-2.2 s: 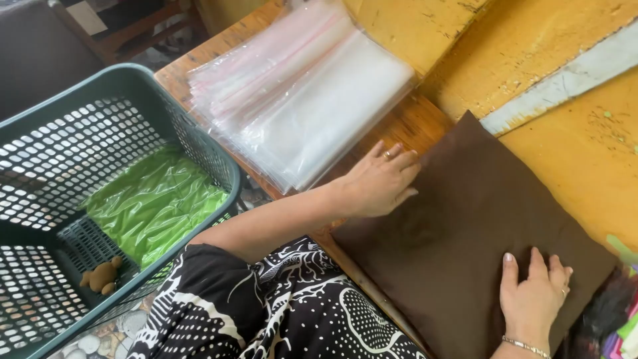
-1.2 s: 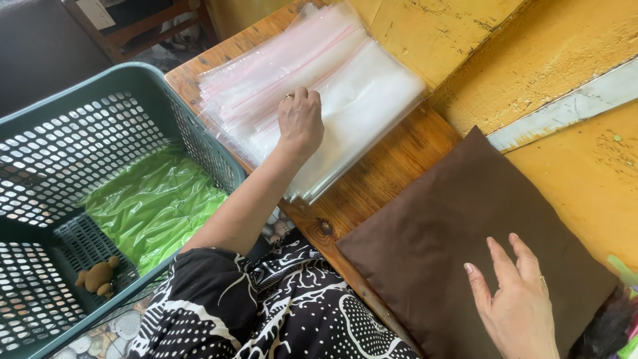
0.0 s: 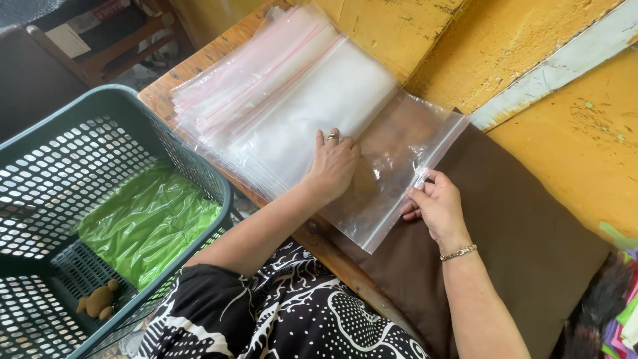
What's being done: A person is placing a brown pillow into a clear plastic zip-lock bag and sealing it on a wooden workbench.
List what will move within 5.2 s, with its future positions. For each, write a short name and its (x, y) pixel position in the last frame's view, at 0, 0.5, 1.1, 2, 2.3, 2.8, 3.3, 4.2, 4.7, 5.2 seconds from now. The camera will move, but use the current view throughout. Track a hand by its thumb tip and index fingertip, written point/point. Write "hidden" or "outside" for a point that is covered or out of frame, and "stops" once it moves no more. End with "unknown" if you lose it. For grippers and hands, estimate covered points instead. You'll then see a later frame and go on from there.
brown pillow: (478, 239) (478, 239) (478, 239) (478, 239) (478, 239) (478, 239) (473, 252) (462, 278) (541, 277) (516, 319)
clear plastic zip-lock bag: (379, 160) (431, 206) (448, 228) (393, 170) (392, 172) (403, 166) (399, 167) (369, 156) (378, 149) (378, 169)
left hand: (351, 165)/(350, 153) (346, 156)/(347, 153) (416, 222)/(395, 184) (434, 226)/(438, 198) (454, 262)/(453, 219) (436, 218)/(449, 203) (421, 214)/(449, 218) (400, 202)/(408, 207) (405, 166)/(433, 159) (434, 216)/(437, 221)
right hand: (411, 189)/(420, 174) (512, 257)/(513, 231) (542, 316)/(548, 306) (453, 231)/(461, 228) (450, 222)/(451, 224) (443, 239)/(446, 236) (515, 228)/(542, 202) (394, 318)/(466, 263) (560, 308)/(583, 279) outside/(543, 314)

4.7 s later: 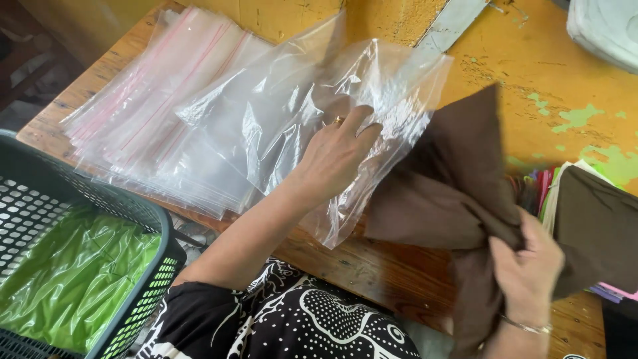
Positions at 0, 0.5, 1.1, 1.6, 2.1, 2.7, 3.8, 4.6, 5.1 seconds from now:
brown pillow: (478, 214) (468, 256) (463, 227) (432, 225) (427, 212) (418, 217) (433, 185) (424, 186) (407, 212)
clear plastic zip-lock bag: (314, 135) (320, 155) (331, 142) (348, 143) (353, 149) (351, 125) (375, 133) (373, 133) (325, 178)
left hand: (344, 145)/(366, 133) (381, 186)/(385, 190) (366, 206)/(412, 185) (431, 236)/(463, 211) (480, 284)/(498, 253) (423, 204)/(429, 166) (412, 226)/(384, 197) (403, 214)/(394, 218) (456, 227)/(443, 183)
right hand: (498, 236)/(509, 207) (504, 280)/(486, 245) (487, 233)/(472, 209) (440, 235)/(449, 218) (472, 236)/(470, 212) (440, 248)/(495, 201) (486, 247)/(499, 226) (463, 251)/(481, 228) (466, 268)/(464, 244)

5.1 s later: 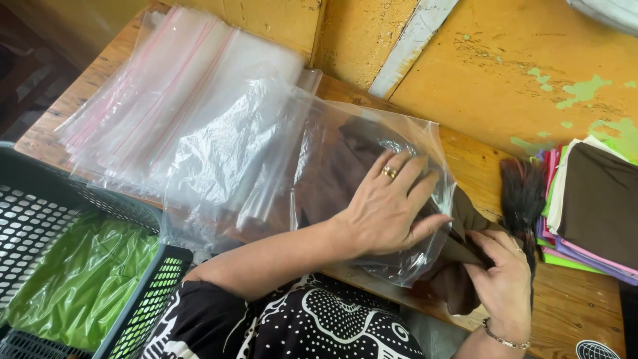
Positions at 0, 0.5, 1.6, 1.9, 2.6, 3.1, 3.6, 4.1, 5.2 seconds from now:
brown pillow: (404, 204) (397, 195) (357, 166) (427, 187) (391, 166) (366, 160) (411, 194) (395, 171) (394, 189)
clear plastic zip-lock bag: (314, 175) (317, 176) (323, 158) (391, 183) (381, 167) (370, 159) (393, 188) (393, 172) (398, 186)
left hand: (449, 219)/(436, 173) (458, 216)/(450, 175) (465, 198)/(458, 157) (472, 208)/(477, 173) (433, 196)/(433, 151) (433, 182)/(429, 139) (423, 173)/(418, 120) (441, 206)/(448, 151) (424, 178)/(428, 124)
right hand: (469, 259)/(466, 234) (464, 232)/(453, 223) (420, 200)/(423, 189) (511, 243)/(517, 238) (463, 205)/(472, 192) (418, 212)/(429, 197) (498, 252)/(493, 254) (450, 255)/(451, 249) (443, 159)/(483, 174)

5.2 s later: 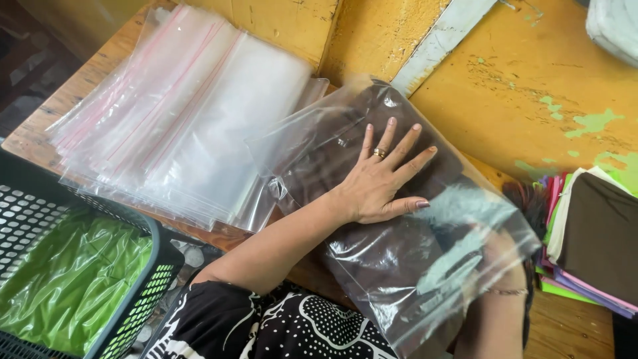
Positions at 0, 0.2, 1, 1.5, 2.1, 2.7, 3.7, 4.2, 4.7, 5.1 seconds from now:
brown pillow: (394, 209) (431, 219) (412, 219) (392, 230) (395, 232) (404, 227) (392, 180) (391, 186) (385, 201) (401, 209)
clear plastic zip-lock bag: (399, 209) (437, 219) (417, 224) (397, 230) (395, 232) (404, 227) (391, 185) (406, 192) (395, 206) (401, 209)
left hand: (427, 204)/(434, 149) (421, 201)/(413, 153) (429, 183)/(424, 151) (403, 219)/(397, 178) (396, 212)/(394, 172) (400, 247)/(399, 187) (446, 298)/(458, 232) (424, 227)/(420, 175) (416, 214)/(405, 163) (432, 168)/(415, 134)
right hand: (446, 183)/(484, 199) (473, 200)/(524, 213) (477, 222)/(504, 225) (491, 223)/(501, 240) (512, 231)/(511, 244) (445, 335)/(463, 301) (408, 272)/(406, 255) (471, 281)/(459, 245) (469, 307)/(458, 305) (542, 240)/(535, 241)

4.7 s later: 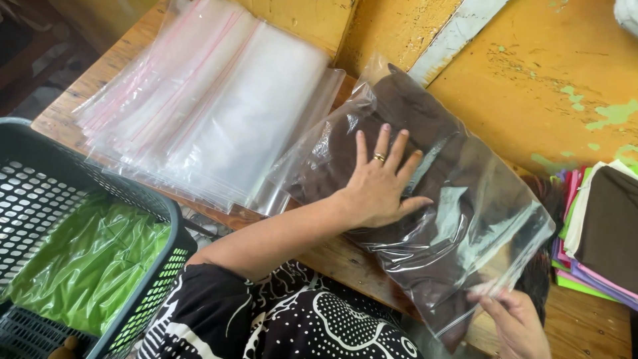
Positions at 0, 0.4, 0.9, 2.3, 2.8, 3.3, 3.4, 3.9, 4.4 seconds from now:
brown pillow: (399, 189) (415, 198) (400, 193) (406, 187) (414, 194) (416, 198) (417, 200) (400, 182) (394, 185)
left hand: (432, 201)/(421, 150) (449, 156)/(432, 122) (449, 162)/(449, 124) (432, 157)/(419, 123) (431, 161)/(414, 123) (431, 157)/(415, 120) (432, 159)/(415, 123) (477, 184)/(471, 143) (457, 168)/(454, 142)
right hand: (482, 297)/(470, 296) (559, 231)/(551, 233) (464, 185)/(467, 175) (493, 191)/(478, 177) (497, 197)/(498, 194) (515, 191)/(505, 201) (517, 190)/(502, 196) (512, 188)/(486, 179) (498, 192)/(497, 193)

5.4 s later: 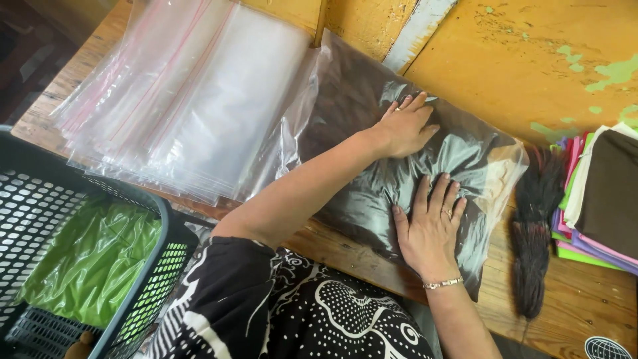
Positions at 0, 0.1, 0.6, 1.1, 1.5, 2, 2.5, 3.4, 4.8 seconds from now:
brown pillow: (394, 160) (394, 157) (397, 164) (402, 163) (401, 163) (402, 182) (394, 187) (391, 184) (400, 175)
clear plastic zip-lock bag: (399, 160) (399, 159) (397, 166) (405, 163) (404, 163) (405, 182) (397, 187) (394, 184) (405, 175)
left hand: (436, 129)/(431, 109) (427, 148)/(422, 120) (408, 200)/(400, 154) (405, 189)/(403, 149) (404, 190)/(398, 152) (419, 190)/(396, 170) (414, 143)/(406, 115) (410, 148)/(404, 120) (412, 121)/(408, 96)
right hand: (396, 206)/(428, 179) (401, 213)/(431, 182) (427, 197)/(454, 169) (410, 194)/(442, 166) (409, 192)/(440, 164) (454, 210)/(469, 186) (420, 158)/(445, 139) (418, 162)/(444, 143) (405, 130)/(419, 106)

